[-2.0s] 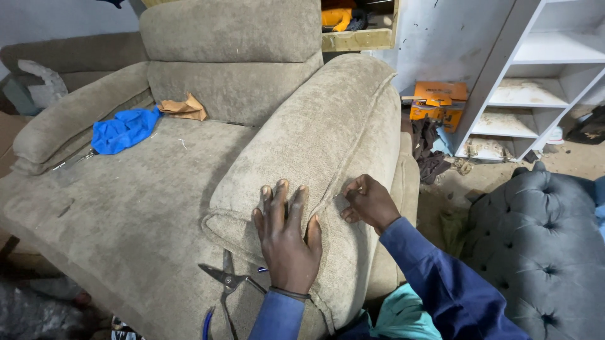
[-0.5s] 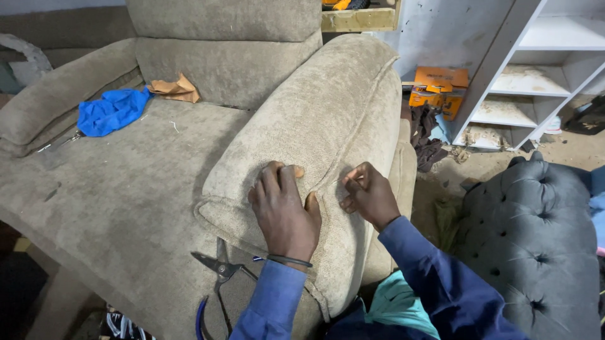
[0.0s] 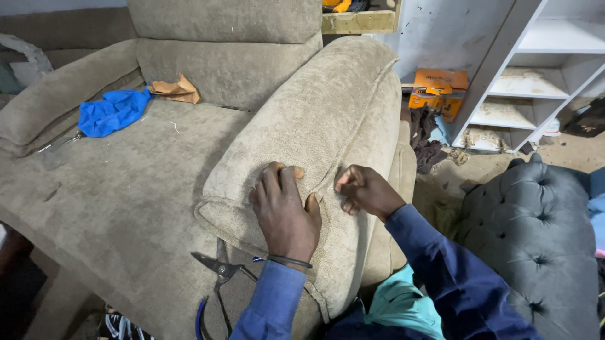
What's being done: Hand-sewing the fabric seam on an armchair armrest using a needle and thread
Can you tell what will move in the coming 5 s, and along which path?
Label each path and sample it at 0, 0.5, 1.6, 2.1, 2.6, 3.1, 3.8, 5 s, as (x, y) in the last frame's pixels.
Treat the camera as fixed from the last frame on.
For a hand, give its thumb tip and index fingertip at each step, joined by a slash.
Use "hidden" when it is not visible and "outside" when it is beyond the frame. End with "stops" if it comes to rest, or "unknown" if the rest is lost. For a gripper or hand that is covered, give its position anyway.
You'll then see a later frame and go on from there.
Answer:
curved needle with thread: (337, 185) (338, 183) (323, 206) (358, 212) (421, 183) (405, 203) (339, 187) (334, 188)
left hand: (313, 199)/(301, 177) (312, 218)/(326, 202) (322, 212)/(319, 215) (335, 231)/(342, 213) (361, 254)/(342, 273) (358, 261)/(333, 285) (315, 201)/(307, 181) (312, 200)/(310, 181)
right hand: (340, 187)/(339, 187) (347, 181)/(356, 186) (327, 222)/(319, 212) (368, 215)/(358, 225) (447, 186)/(438, 194) (426, 203)/(417, 214) (349, 188)/(346, 190) (348, 186)/(343, 188)

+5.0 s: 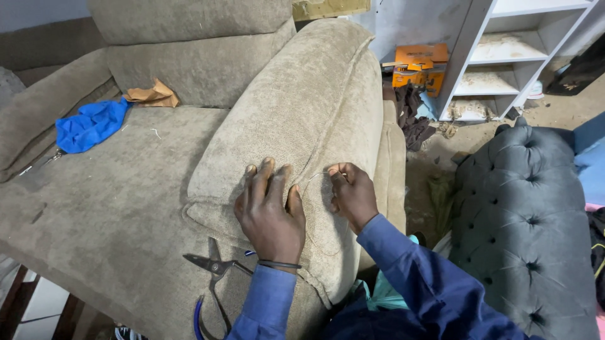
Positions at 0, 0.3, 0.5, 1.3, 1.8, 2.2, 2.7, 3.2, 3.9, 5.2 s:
curved needle with thread: (319, 174) (316, 174) (319, 171) (317, 168) (313, 173) (318, 171) (316, 172) (316, 168) (313, 195) (301, 187)
left hand: (294, 188)/(289, 169) (294, 189)/(289, 168) (295, 189)/(290, 169) (296, 189)/(289, 168) (296, 189)/(288, 168) (295, 186)/(287, 166) (294, 187)/(287, 169) (298, 197)/(302, 191) (310, 196)/(304, 189) (307, 193)/(298, 199)
right hand: (332, 170)/(327, 173) (324, 171)/(321, 174) (327, 170)/(323, 172) (323, 166)/(320, 168) (317, 171)/(317, 172) (323, 176)/(326, 173) (322, 171)/(324, 170) (328, 163)/(327, 162) (327, 193)/(325, 185) (312, 218)/(309, 194)

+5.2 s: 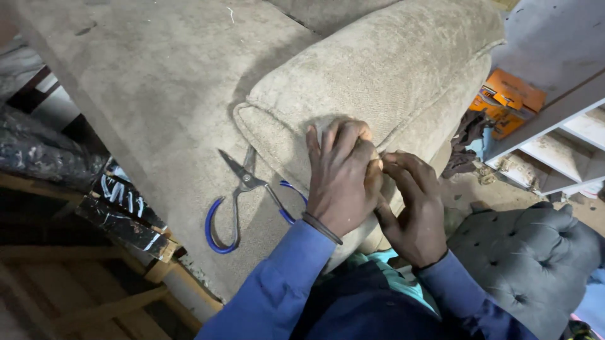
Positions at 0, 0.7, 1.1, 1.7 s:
curved needle with thread: (380, 157) (409, 195) (539, 159) (477, 182)
left hand: (381, 166)/(368, 166) (385, 193)/(388, 182) (425, 230)/(410, 230) (404, 228)/(374, 241)
right hand: (373, 192)/(382, 168) (426, 209)/(413, 219) (562, 181)/(548, 178) (506, 193)/(485, 194)

